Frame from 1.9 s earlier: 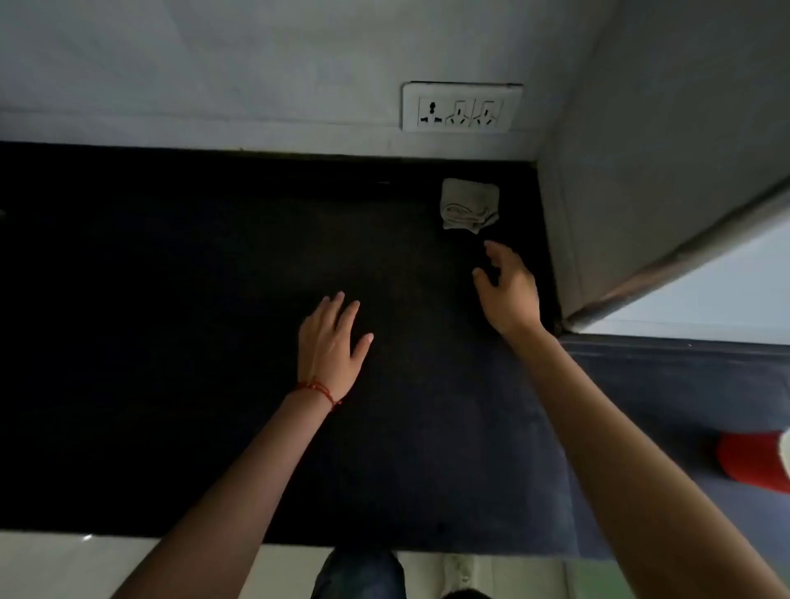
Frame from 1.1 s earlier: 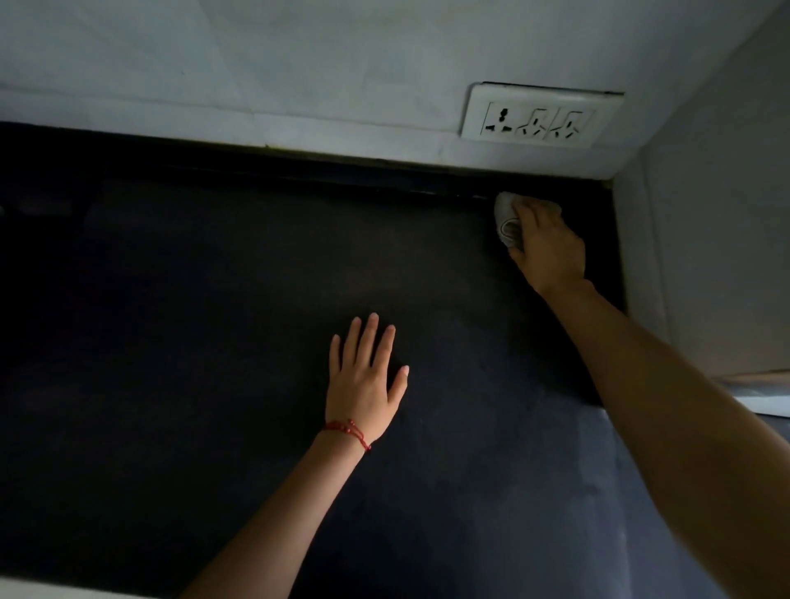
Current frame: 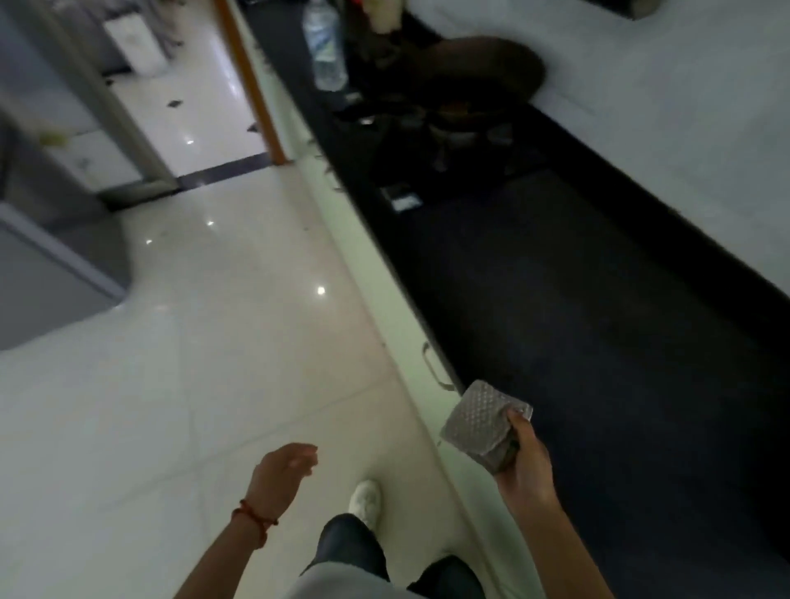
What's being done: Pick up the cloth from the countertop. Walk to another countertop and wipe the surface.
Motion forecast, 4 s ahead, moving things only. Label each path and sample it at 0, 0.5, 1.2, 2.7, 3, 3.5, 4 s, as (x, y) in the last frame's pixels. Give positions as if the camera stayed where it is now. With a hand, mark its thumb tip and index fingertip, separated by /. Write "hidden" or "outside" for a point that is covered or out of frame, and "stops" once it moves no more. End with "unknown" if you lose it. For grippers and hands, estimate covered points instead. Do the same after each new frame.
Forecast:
gray cleaning cloth: (484, 424) (326, 375) (286, 252) (230, 65) (227, 38) (245, 4) (302, 28)
left hand: (310, 452)/(322, 456) (151, 471)/(162, 474) (145, 299)/(153, 305) (162, 89)/(166, 98) (192, 53)/(196, 60) (249, 15)/(255, 20) (280, 28)/(294, 31)
right hand: (503, 413)/(489, 406) (335, 366)/(342, 374) (292, 252)/(303, 258) (237, 71)/(243, 77) (235, 48)/(241, 51) (256, 20)/(255, 18) (297, 51)/(311, 40)

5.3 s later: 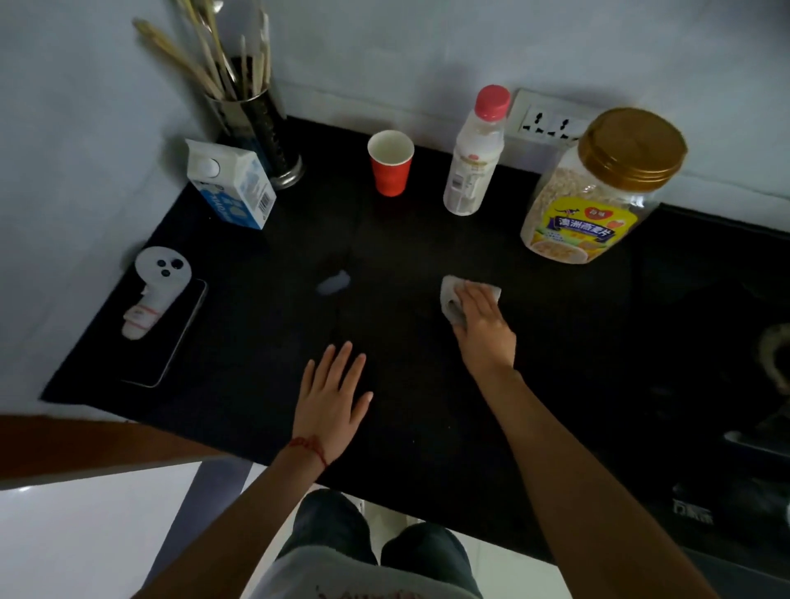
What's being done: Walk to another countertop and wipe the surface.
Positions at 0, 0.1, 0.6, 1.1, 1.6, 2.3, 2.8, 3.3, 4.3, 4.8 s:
gray cleaning cloth: (465, 299) (462, 311) (452, 336) (458, 327) (486, 261) (413, 267) (311, 305) (311, 271) (324, 344) (414, 370)
left hand: (367, 393)/(357, 362) (365, 390)/(354, 364) (363, 394)/(355, 363) (364, 394)/(355, 362) (364, 395)/(355, 363) (332, 388)/(322, 356) (269, 386)/(257, 357) (265, 377)/(256, 356) (264, 377)/(257, 360) (283, 388)/(276, 356)
right hand: (459, 320)/(463, 280) (452, 340)/(455, 301) (443, 366)/(443, 328) (456, 357)/(453, 320) (475, 284)/(484, 252) (406, 293)/(406, 256) (318, 335)/(303, 298) (316, 298)/(303, 261) (335, 379)/(321, 339) (414, 394)/(416, 351)

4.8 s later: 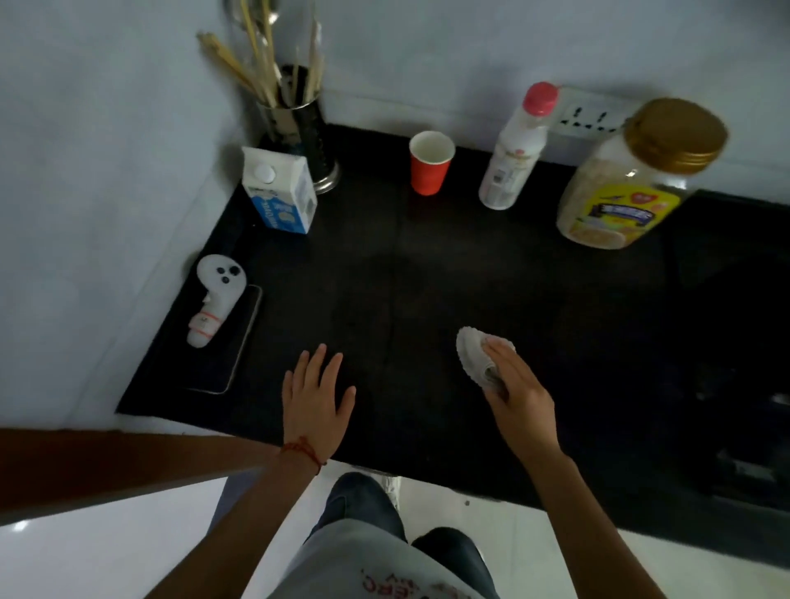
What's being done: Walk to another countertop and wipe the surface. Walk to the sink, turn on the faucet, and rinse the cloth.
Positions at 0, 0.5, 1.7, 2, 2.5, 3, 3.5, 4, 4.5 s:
gray cleaning cloth: (483, 357) outside outside outside outside outside outside hidden hidden
left hand: (352, 385)/(338, 355) (605, 546)/(593, 507) outside outside outside outside outside outside outside
right hand: (484, 380)/(484, 339) outside outside outside outside outside outside unknown

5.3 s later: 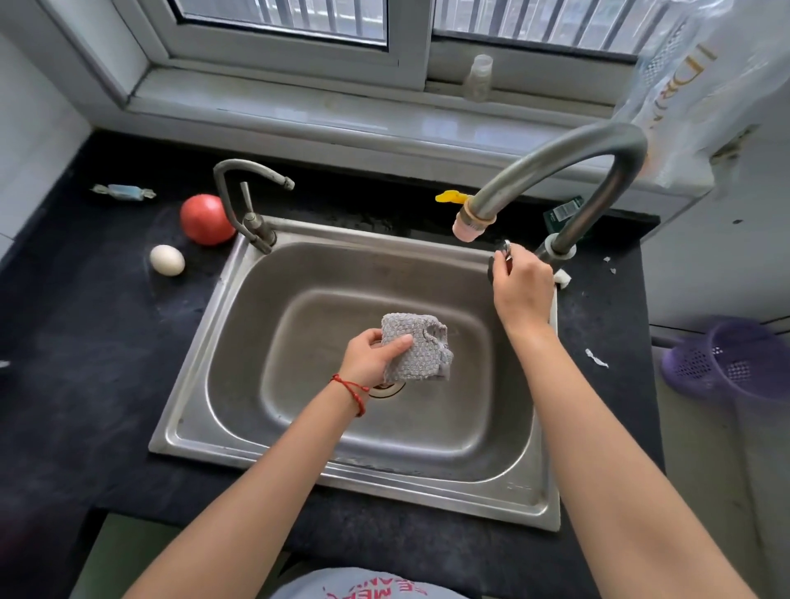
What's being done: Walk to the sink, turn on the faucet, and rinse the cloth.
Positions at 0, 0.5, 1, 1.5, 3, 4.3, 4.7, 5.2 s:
gray cleaning cloth: (416, 346) (414, 338) (416, 326) (414, 339) (405, 345) (413, 346) (418, 357) (412, 352)
left hand: (411, 338)/(402, 333) (408, 329)/(399, 326) (419, 318)/(408, 313) (394, 308)/(421, 334) (391, 307)/(394, 308) (387, 327)/(392, 345) (417, 330)/(428, 330) (409, 326)/(418, 334)
right hand: (503, 249)/(506, 254) (492, 253)/(495, 254) (424, 306)/(424, 299) (421, 325)/(416, 319) (414, 360)/(419, 358) (429, 315)/(422, 332) (418, 329)/(410, 336) (407, 311)/(404, 320)

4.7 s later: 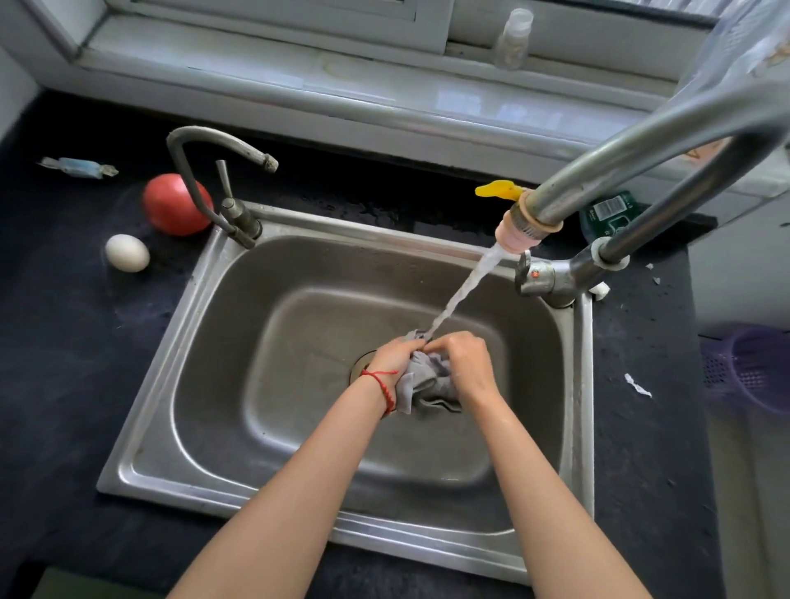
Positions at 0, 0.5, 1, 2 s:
gray cleaning cloth: (427, 375) (420, 370) (418, 351) (430, 360)
left hand: (426, 343)/(440, 344) (417, 339)/(427, 348) (422, 329)/(417, 355) (439, 334)/(444, 337)
right hand: (428, 343)/(417, 350) (416, 321)/(412, 331) (431, 306)/(429, 328) (431, 326)/(436, 323)

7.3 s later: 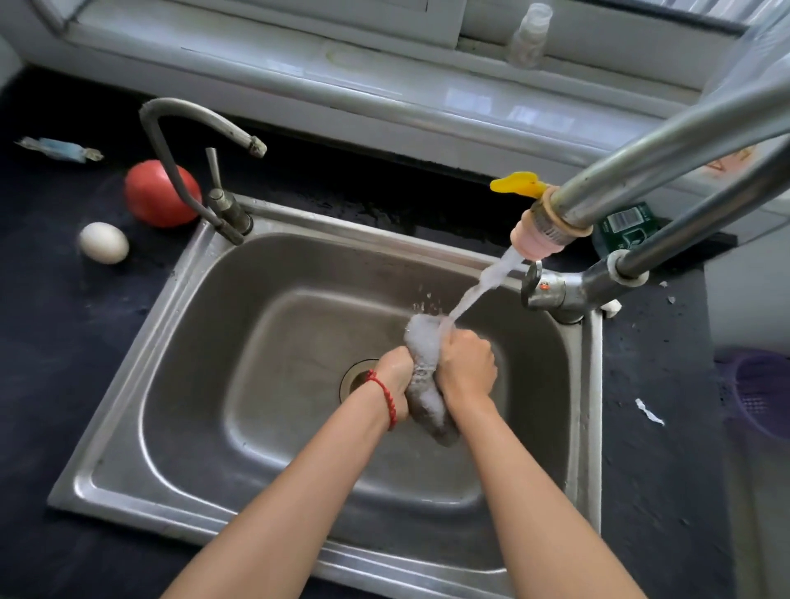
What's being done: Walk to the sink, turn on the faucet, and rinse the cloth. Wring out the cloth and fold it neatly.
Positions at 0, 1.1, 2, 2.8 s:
gray cleaning cloth: (428, 374) (449, 385) (423, 375) (439, 388)
left hand: (404, 346)/(411, 343) (436, 347)/(460, 352) (418, 328)/(434, 333) (422, 376)/(441, 379)
right hand: (450, 312)/(447, 334) (481, 317)/(480, 336) (522, 300)/(520, 316) (448, 337)/(453, 340)

